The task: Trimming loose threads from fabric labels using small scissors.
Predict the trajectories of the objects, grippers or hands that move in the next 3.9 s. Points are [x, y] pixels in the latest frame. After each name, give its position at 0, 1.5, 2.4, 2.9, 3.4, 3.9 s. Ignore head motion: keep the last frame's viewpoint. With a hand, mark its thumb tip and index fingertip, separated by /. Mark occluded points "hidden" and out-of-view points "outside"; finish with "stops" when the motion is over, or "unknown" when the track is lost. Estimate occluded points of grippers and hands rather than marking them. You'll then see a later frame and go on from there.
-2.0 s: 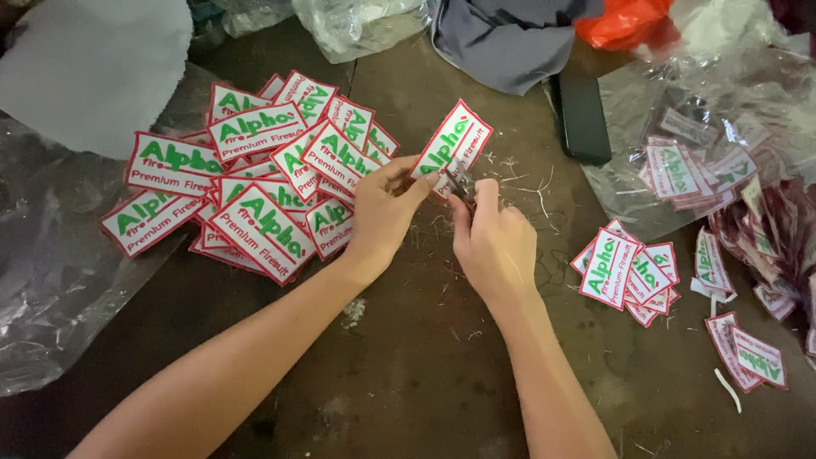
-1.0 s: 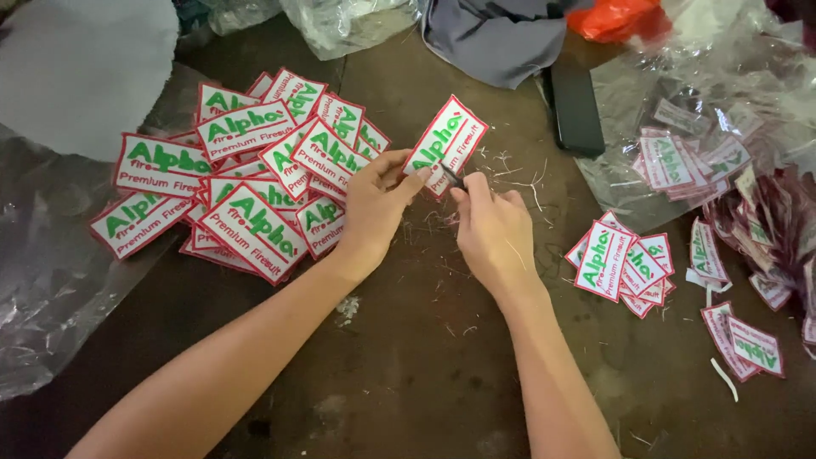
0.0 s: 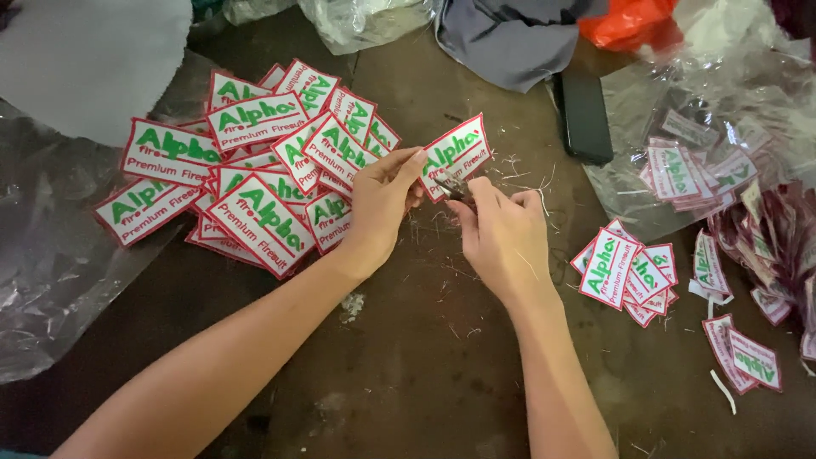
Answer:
left hand: [423, 156]/[427, 149] [423, 158]/[433, 150] [422, 156]/[434, 150] [429, 158]/[437, 166] stops

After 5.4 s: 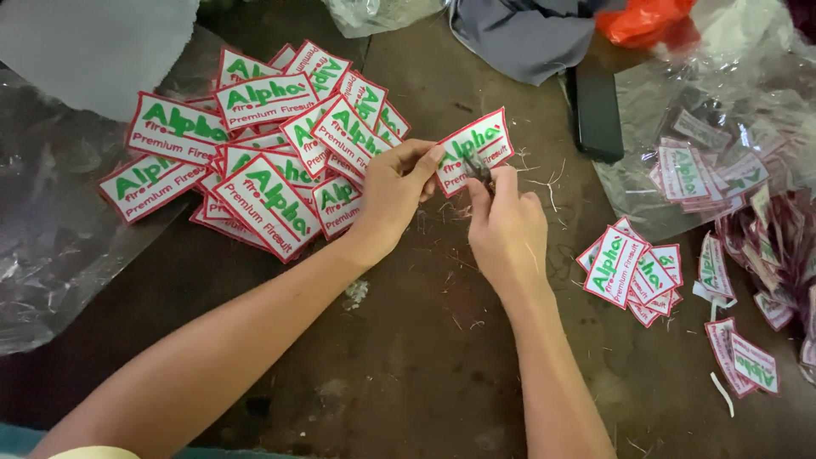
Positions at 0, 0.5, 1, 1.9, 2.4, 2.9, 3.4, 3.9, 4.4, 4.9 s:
red-bordered Alpha fabric label: [473, 152] [466, 141] [465, 135] [465, 134] [469, 133] [468, 132] [449, 130] [363, 133] [348, 149] [344, 138]
small dark thread snips: [479, 172] [470, 176] [474, 172] [472, 176] [472, 176] [472, 176] [513, 158] [515, 155] [502, 158] [512, 167]
left hand: [438, 149]/[452, 151] [435, 146]/[446, 147] [437, 151]/[443, 147] [441, 161]/[454, 156] [439, 161]/[453, 156] [441, 160]/[451, 148] [434, 155]/[445, 143] [360, 114]/[387, 112] [368, 128]/[396, 117] [494, 292]/[515, 201]
right hand: [468, 186]/[491, 189] [461, 188]/[483, 196] [463, 186]/[487, 194] [465, 190]/[485, 198] [466, 190]/[489, 195] [469, 186]/[485, 196] [498, 167]/[519, 169] [500, 160]/[522, 169] [485, 166]/[510, 172] [517, 162]/[549, 120]

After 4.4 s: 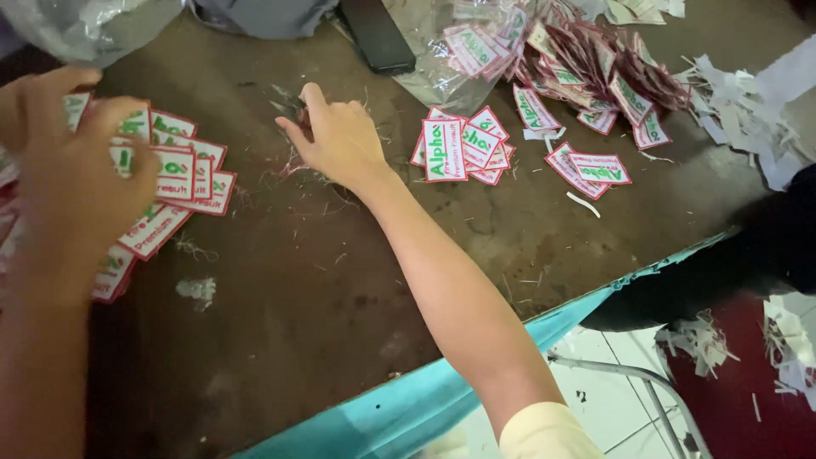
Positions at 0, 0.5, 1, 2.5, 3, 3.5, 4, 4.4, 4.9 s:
red-bordered Alpha fabric label: [444, 149] [444, 149] [444, 149] [444, 149] [444, 149] [444, 149] [444, 149] [455, 140] [359, 130]
left hand: [121, 134]/[139, 110] [325, 219]/[306, 133] [332, 225]/[320, 142] unknown
right hand: [283, 120]/[311, 115] [311, 103]/[303, 50] [274, 123]/[274, 57] [308, 167]/[321, 146] [325, 180]/[338, 169] [328, 133]/[339, 132] [317, 102]/[339, 63] [322, 95]/[349, 46] [336, 93]/[337, 97]

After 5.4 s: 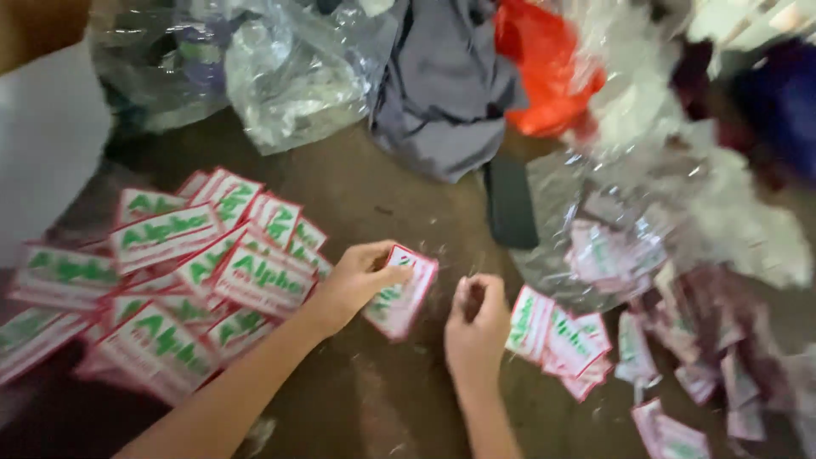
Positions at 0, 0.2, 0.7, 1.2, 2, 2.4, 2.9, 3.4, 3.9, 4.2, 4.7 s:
red-bordered Alpha fabric label: [400, 291] [393, 276] [428, 263] [424, 254] [420, 256] [419, 259] [419, 255] [412, 266] [409, 267] [413, 262] [427, 250]
small dark thread snips: hidden [474, 313] [490, 297] [465, 278] [437, 283] [440, 278] [446, 274] [438, 276] [429, 275] [451, 274] [432, 274]
left hand: [410, 274]/[413, 272] [421, 279]/[423, 266] [419, 274]/[420, 263] [407, 258]/[412, 242] [403, 257]/[405, 242] [406, 262]/[408, 243] [409, 256]/[411, 240] [406, 261]/[414, 245] [405, 261]/[413, 248] [406, 255]/[413, 241] [396, 244]/[418, 243]
right hand: [464, 286]/[464, 293] [463, 292]/[453, 285] [471, 277]/[468, 285] [444, 278]/[479, 272] [427, 290]/[447, 282] [426, 285]/[449, 274] [433, 280]/[448, 276] [423, 282]/[446, 274] [424, 284]/[443, 277] [444, 277]/[460, 273] [421, 285]/[442, 271]

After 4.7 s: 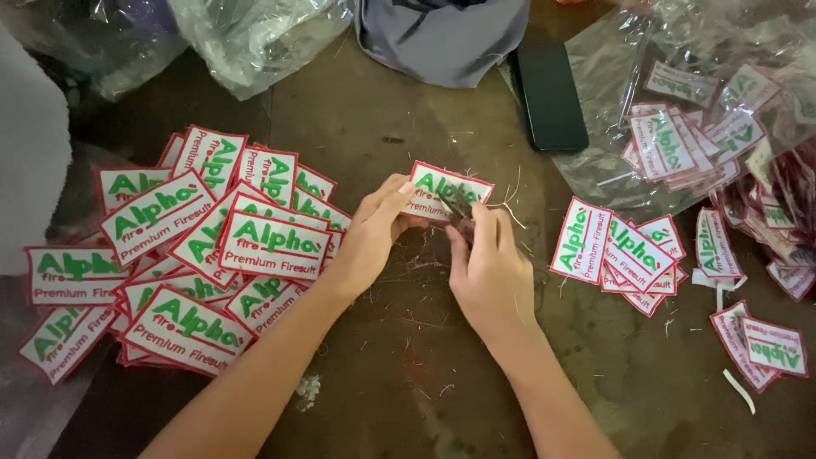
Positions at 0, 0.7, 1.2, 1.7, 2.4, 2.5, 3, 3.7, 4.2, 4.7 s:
red-bordered Alpha fabric label: [446, 196] [474, 197] [474, 206] [478, 206] [471, 200] [471, 200] [476, 196] [476, 190] [482, 206] [476, 194]
left hand: [414, 186]/[441, 180] [433, 204]/[439, 175] [441, 216]/[452, 195] [440, 214]/[451, 192] [440, 211]/[447, 183] [440, 212]/[446, 184] [437, 205]/[442, 180] [437, 207]/[442, 182] [445, 217]/[455, 196] [438, 207]/[445, 186]
right hand: [451, 228]/[473, 209] [455, 228]/[477, 216] [457, 229]/[476, 218] [471, 228]/[479, 221] [456, 234]/[468, 224] [457, 234]/[468, 224] [459, 231]/[471, 226] [458, 228]/[476, 221] [463, 229]/[479, 221] [458, 231]/[477, 228]

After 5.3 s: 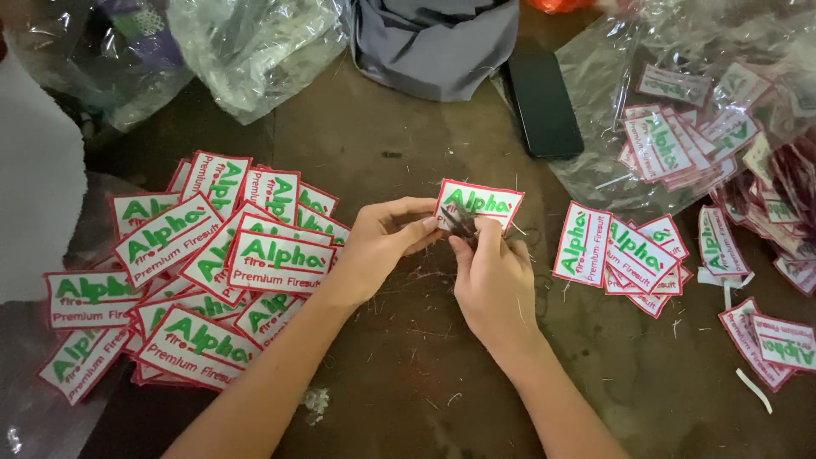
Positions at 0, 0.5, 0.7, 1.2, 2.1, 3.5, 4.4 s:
red-bordered Alpha fabric label: [478, 208] [476, 206] [468, 200] [472, 202] [481, 208] [466, 208] [461, 208]
small dark thread snips: [462, 224] [484, 214] [456, 225] [456, 228] [468, 223] stops
right hand: [455, 239]/[475, 231] [479, 233]/[481, 224] [453, 240]/[466, 232] [455, 242]/[467, 241] [468, 237]/[477, 235] [464, 238]/[474, 232] [461, 240]/[475, 239]

